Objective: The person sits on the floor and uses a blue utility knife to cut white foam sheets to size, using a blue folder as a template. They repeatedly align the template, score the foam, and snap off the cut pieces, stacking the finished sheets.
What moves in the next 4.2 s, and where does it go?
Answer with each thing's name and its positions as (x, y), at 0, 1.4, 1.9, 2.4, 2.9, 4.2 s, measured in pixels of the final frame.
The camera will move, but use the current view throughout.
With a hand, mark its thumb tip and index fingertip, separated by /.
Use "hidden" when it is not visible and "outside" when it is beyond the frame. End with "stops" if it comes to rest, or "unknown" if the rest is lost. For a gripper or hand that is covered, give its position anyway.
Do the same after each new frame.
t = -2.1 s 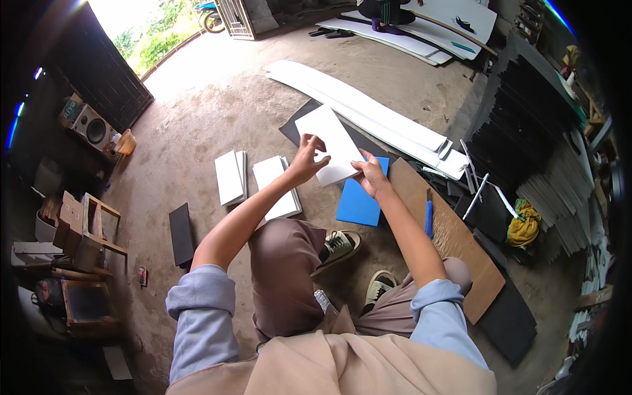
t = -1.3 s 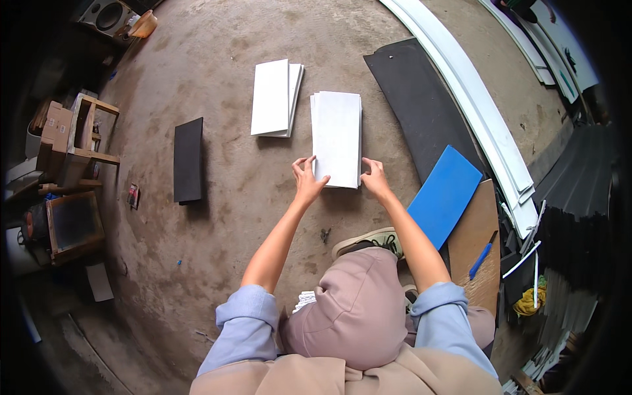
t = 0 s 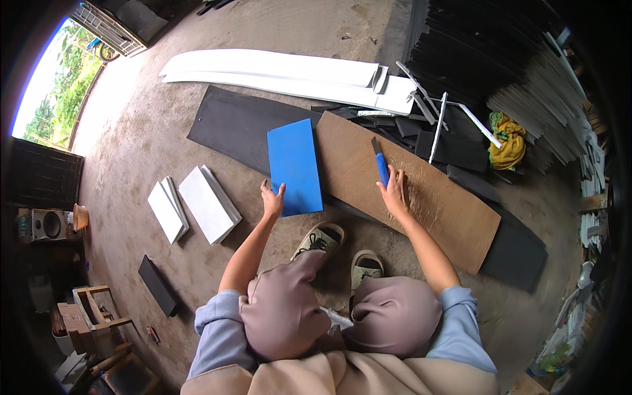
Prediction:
blue rectangular template: (294, 168) (260, 202) (260, 196) stops
blue utility knife: (380, 164) (272, 199) stops
brown wooden board: (410, 191) (410, 191) (397, 181) (389, 186) (393, 185) (407, 175)
stack of long black foam sheets: (321, 168) (321, 168) (321, 168) (321, 168) (321, 168) (306, 133)
left hand: (284, 184)/(264, 179) (264, 222)/(245, 218) (311, 188)/(301, 190) (318, 183)/(315, 191) (327, 174)/(323, 178) (344, 173)/(327, 177)
right hand: (379, 184)/(391, 165) (289, 215)/(282, 195) (383, 186)/(388, 164) (385, 162)/(399, 140) (385, 160)/(398, 137) (416, 218)/(424, 188)

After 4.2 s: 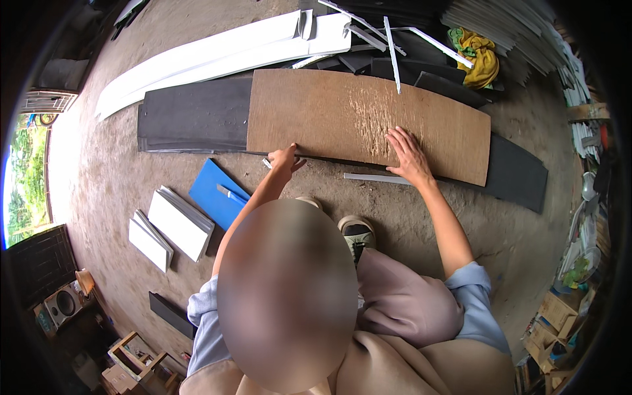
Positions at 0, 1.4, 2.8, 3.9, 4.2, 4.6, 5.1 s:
brown wooden board: (368, 120) (360, 128) (358, 141) (358, 143) (349, 140) (340, 136) (344, 134)
stack of long black foam sheets: (242, 117) (246, 132) (244, 135) (241, 138) (232, 136) (223, 136) (217, 137)
left hand: (296, 144)/(281, 152) (283, 169)/(284, 171) (256, 168)/(249, 170) (258, 169)/(243, 175) (247, 168)/(239, 165) (242, 168)/(227, 163) (243, 227)/(225, 227)
right hand: (390, 168)/(389, 134) (355, 167)/(337, 153) (336, 119)/(349, 96) (336, 123)/(346, 99) (324, 119)/(333, 96) (314, 116)/(321, 91) (257, 211)/(246, 200)

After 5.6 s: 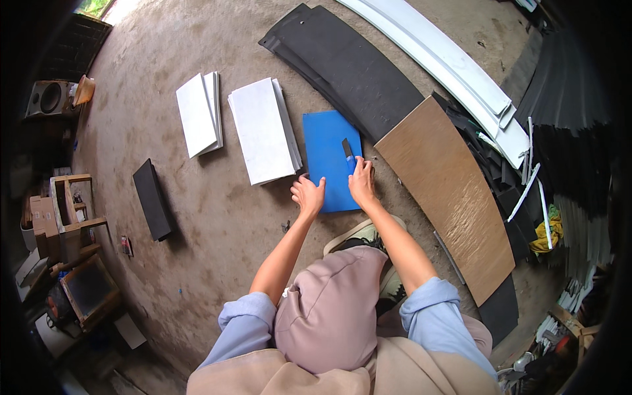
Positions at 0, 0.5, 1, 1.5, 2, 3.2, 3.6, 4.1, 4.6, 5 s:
blue rectangular template: (333, 161) (304, 154) (479, 216) (478, 236) stops
blue utility knife: (350, 159) (371, 159) (497, 251) (487, 275) hidden (481, 263) stops
long white foam strip: (439, 44) (439, 44) (439, 44) (439, 44) (439, 44) (481, 84) (539, 197) (527, 246) (532, 258) (556, 263)
left hand: (324, 180)/(304, 177) (283, 176)/(277, 169) (470, 198)/(474, 181) (454, 218)/(460, 198) (421, 150)/(422, 137) (452, 93)/(451, 100) (498, 134)/(497, 117) (503, 193)/(489, 185) (521, 262)/(516, 242) (545, 216)/(529, 187)
right hand: (352, 176)/(359, 156) (367, 168)/(375, 154) (502, 234)/(500, 240) (476, 264)/(477, 269) (498, 172)/(504, 166) (544, 222)/(540, 212) (541, 332)/(542, 321) (515, 358)/(517, 346) (512, 298)/(512, 287) (520, 334)/(521, 321)

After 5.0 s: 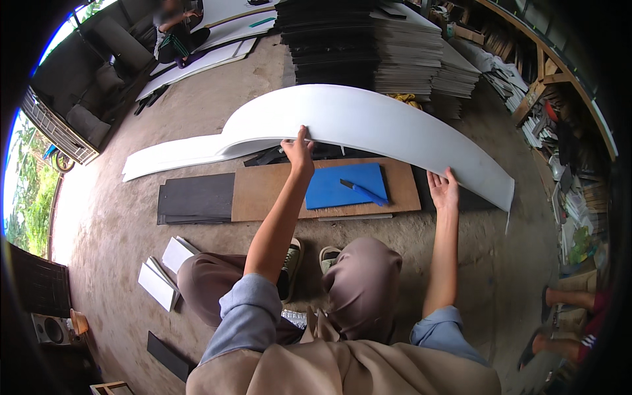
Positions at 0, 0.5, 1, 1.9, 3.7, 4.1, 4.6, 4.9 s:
blue rectangular template: (346, 187) (346, 187) (346, 187) (345, 198) (291, 187) (303, 193) (286, 191) (287, 190)
blue utility knife: (365, 194) (365, 194) (365, 194) (371, 188) (342, 182) (345, 180) (337, 180) (339, 177)
long white foam strip: (360, 117) (336, 140) (344, 148) (333, 168) (327, 166) (327, 168) (317, 166) (319, 166)
left hand: (304, 127)/(291, 133) (306, 157)/(306, 161) (295, 168)/(297, 171) (322, 197)/(317, 204) (245, 185)/(243, 188) (247, 181)/(247, 183) (250, 198)/(246, 190) (250, 197)/(246, 188)
right hand: (450, 167)/(440, 164) (382, 154)/(390, 150) (401, 161)/(400, 158) (366, 191)/(367, 185) (333, 182)/(339, 177) (334, 181)/(343, 176) (327, 184)/(335, 177) (330, 182)/(337, 175)

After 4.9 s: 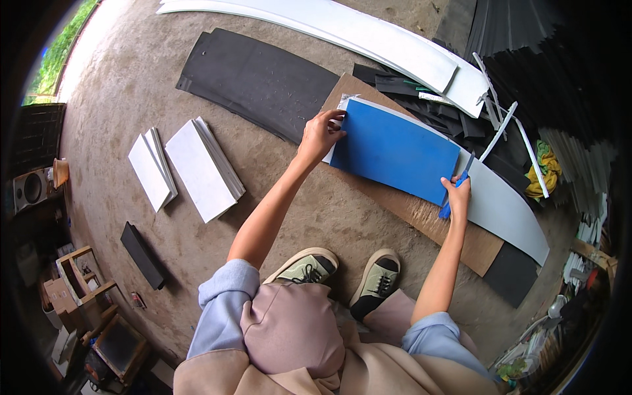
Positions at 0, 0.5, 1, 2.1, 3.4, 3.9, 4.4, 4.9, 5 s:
blue rectangular template: (395, 151) (395, 150) (395, 151) (373, 148) stops
blue utility knife: (458, 189) (458, 190) (458, 190) (439, 180) (451, 179) (436, 173) (435, 159) (416, 220) (424, 212)
long white foam strip: (460, 173) (459, 170) (461, 172) (441, 173) (456, 178) stops
left hand: (344, 132)/(344, 114) (344, 131)/(346, 111) (344, 132)/(346, 111) (312, 129)/(298, 114) (402, 195)/(422, 146) stops
right hand: (442, 179)/(455, 179) (444, 179)/(458, 178) (444, 180)/(457, 178) (421, 173)/(437, 170) (455, 174)/(442, 189) (437, 166)/(439, 170) (434, 148)/(435, 152) (417, 211)/(417, 217) (427, 203)/(427, 208)

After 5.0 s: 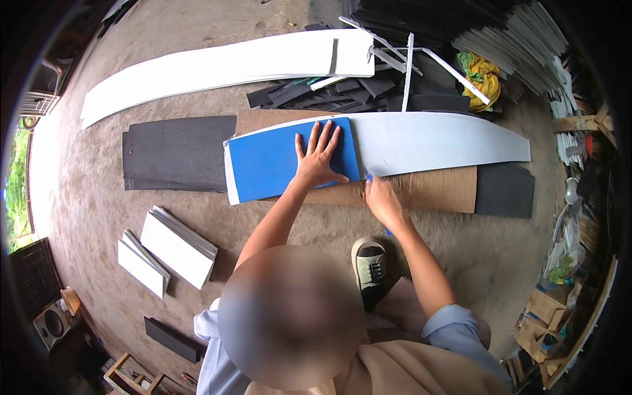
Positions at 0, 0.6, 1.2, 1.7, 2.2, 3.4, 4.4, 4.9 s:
blue utility knife: (373, 191) (357, 139) (368, 204) (398, 163) (387, 168) (369, 189) (369, 151) (366, 194)
right hand: (370, 181)/(375, 185) (351, 126)/(354, 131) (365, 200)/(371, 203) (399, 160)/(388, 165) (386, 165)/(380, 165) (365, 184)/(369, 187) (356, 137)/(358, 147) (368, 193)/(372, 193)

